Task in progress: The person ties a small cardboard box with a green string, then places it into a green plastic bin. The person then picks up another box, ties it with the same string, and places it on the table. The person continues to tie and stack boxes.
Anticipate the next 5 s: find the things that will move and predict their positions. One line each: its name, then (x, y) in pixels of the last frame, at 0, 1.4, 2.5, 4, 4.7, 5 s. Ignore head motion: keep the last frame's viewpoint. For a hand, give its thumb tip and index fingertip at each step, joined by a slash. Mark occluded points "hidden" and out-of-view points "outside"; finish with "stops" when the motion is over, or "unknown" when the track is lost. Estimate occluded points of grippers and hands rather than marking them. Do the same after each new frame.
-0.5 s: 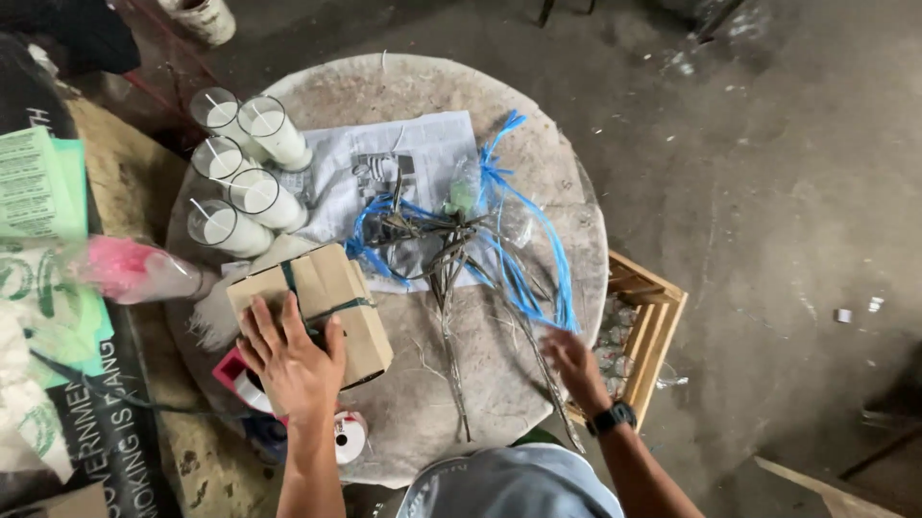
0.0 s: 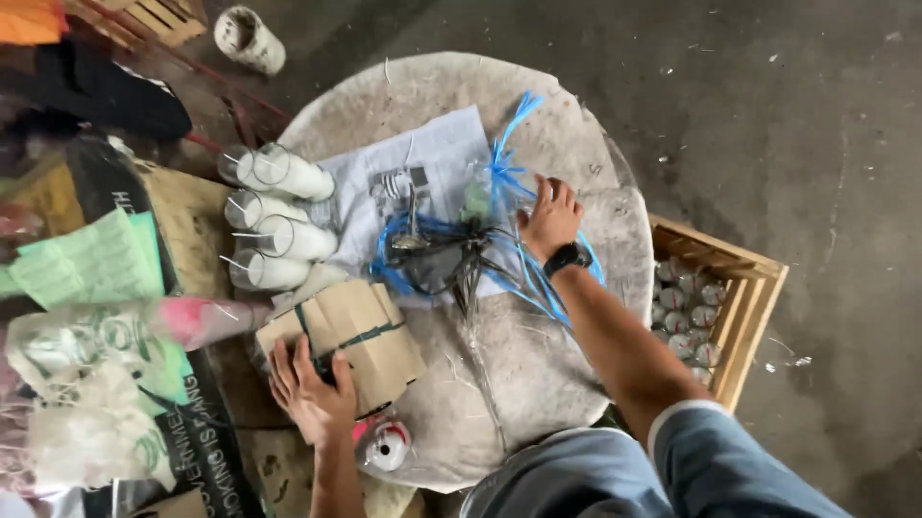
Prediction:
bundle of blue and grey strings: (475, 248) (466, 278) (519, 281) (510, 365) (494, 419) (457, 423)
left hand: (335, 353)/(303, 338) (326, 362)/(289, 351) (322, 371)/(284, 358) (307, 404)/(255, 391) (472, 402)/(463, 380) (428, 435)/(409, 424)
right hand: (519, 216)/(536, 182) (470, 312)/(497, 264) (572, 324)/(575, 321) (546, 412)/(544, 378) (511, 420)/(504, 393) (520, 395)/(520, 361)

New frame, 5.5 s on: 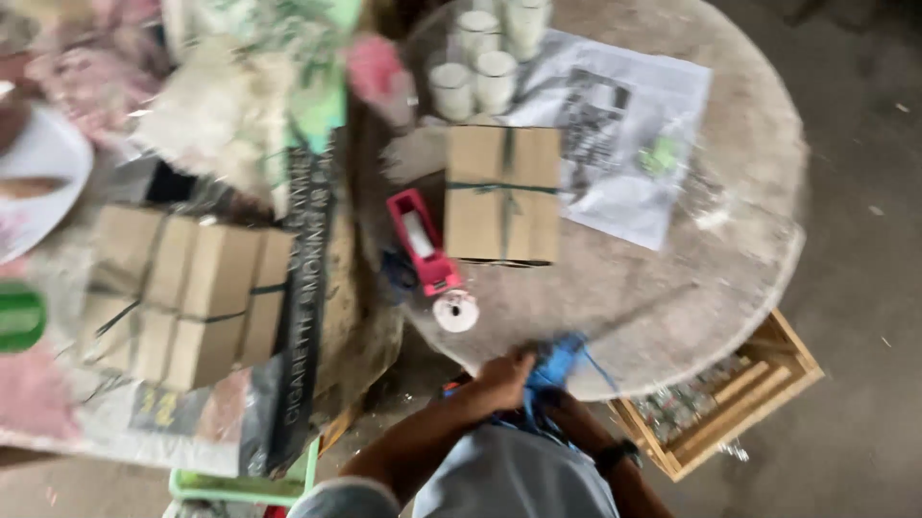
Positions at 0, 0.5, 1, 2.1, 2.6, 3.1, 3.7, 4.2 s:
bundle of blue and grey strings: (547, 377) (547, 391) (558, 334) (687, 439) (721, 489) outside outside (709, 497)
left hand: (533, 396)/(532, 363) (516, 399)/(510, 392) (536, 342)/(530, 319) (705, 438)/(702, 416) (699, 480)/(704, 469) outside/(817, 464) (596, 469)/(629, 467) (665, 436)/(687, 425)
right hand: (545, 411)/(541, 402) (592, 397)/(584, 393) (709, 416)/(732, 381) (679, 460)/(672, 448) (789, 493)/(777, 491) outside outside outside

